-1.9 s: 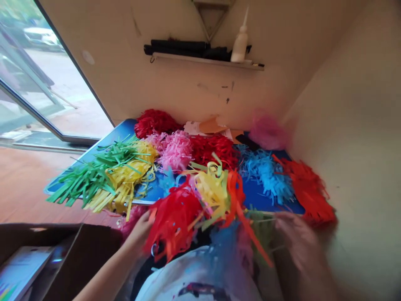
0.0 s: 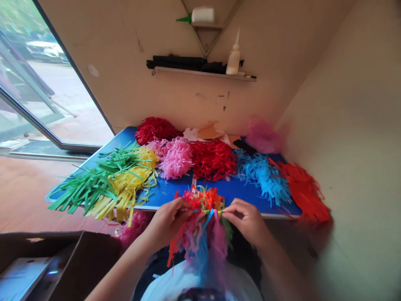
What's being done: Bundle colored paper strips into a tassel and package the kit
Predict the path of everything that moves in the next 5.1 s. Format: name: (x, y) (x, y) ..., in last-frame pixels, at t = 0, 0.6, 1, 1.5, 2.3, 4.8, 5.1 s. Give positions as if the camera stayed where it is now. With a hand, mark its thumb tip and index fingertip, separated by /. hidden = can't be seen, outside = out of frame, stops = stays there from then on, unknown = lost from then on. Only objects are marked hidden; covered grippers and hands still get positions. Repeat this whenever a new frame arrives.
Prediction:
multicolored paper tassel bundle with white string: (202, 222) (206, 172) (210, 182) (214, 188) (197, 244) (202, 246) (209, 243)
left hand: (188, 209)/(189, 212) (210, 194)/(214, 188) (207, 196)/(210, 193) (208, 201)/(209, 199) (213, 223)/(209, 218) (221, 230)/(206, 185) (219, 247)/(216, 220)
right hand: (224, 212)/(223, 217) (216, 187)/(214, 197) (218, 194)/(218, 200) (217, 206)/(219, 213) (213, 215)/(216, 223) (194, 231)/(195, 227) (203, 216)/(205, 214)

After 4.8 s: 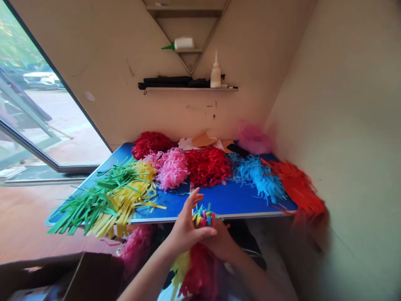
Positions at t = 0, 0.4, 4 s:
multicolored paper tassel bundle with white string: (199, 251) (209, 249) (173, 190)
left hand: (215, 232)/(200, 192) (217, 251)/(214, 225) unknown
right hand: (191, 237)/(193, 234) (201, 223)/(203, 221) (214, 235)/(208, 254)

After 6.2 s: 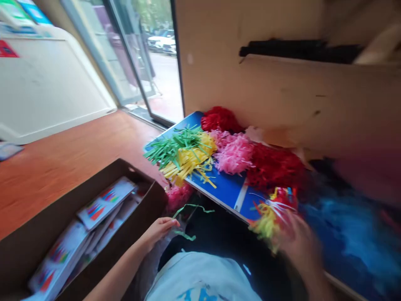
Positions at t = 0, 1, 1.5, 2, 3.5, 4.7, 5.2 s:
multicolored paper tassel bundle with white string: (276, 216) (275, 205) stops
white printed kit package: hidden hidden (280, 127) (259, 188) (275, 266) (280, 290) outside
right hand: (276, 226)/(284, 209) (294, 149)/(296, 147) (317, 140)/(309, 140) (301, 243)/(318, 226) (318, 264)/(347, 239) outside/(317, 269) outside/(293, 261)

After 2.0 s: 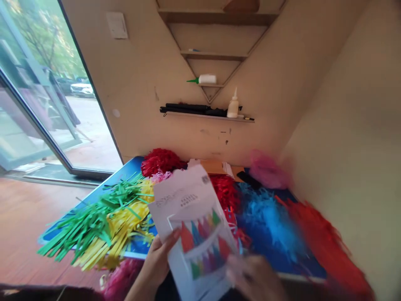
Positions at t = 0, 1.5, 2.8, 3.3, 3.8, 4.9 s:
white printed kit package: (193, 234) outside outside outside outside outside
left hand: (182, 231)/(183, 221) (212, 262)/(215, 259) outside unknown
right hand: (234, 277)/(233, 254) (249, 291)/(255, 250) outside/(249, 298) outside outside outside

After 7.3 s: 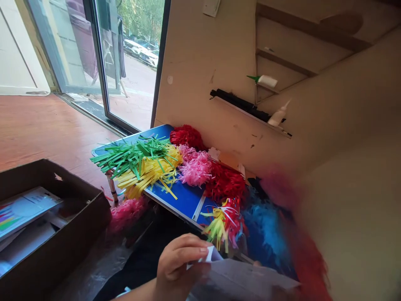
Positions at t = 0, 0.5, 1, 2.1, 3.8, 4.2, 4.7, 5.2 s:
white printed kit package: (241, 280) (250, 293) (232, 252) (230, 192) (228, 284) (240, 266) (243, 262) (236, 264)
left hand: (207, 269)/(211, 254) (193, 294)/(206, 280) unknown

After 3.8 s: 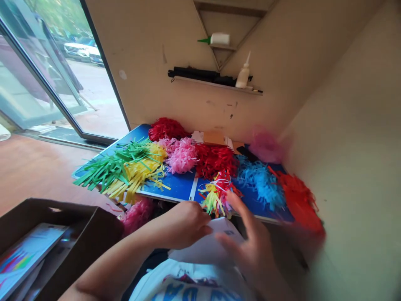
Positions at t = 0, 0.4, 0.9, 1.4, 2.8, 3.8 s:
white printed kit package: (210, 244) (224, 227) (222, 223) (224, 227) (214, 226) (223, 223)
left hand: (209, 229)/(202, 236) (215, 221)/(219, 209) (216, 223)/(214, 218) (210, 217)/(214, 210) (198, 202)/(204, 203) (202, 206)/(200, 204)
right hand: (216, 237)/(215, 224) (254, 203)/(249, 213) unknown

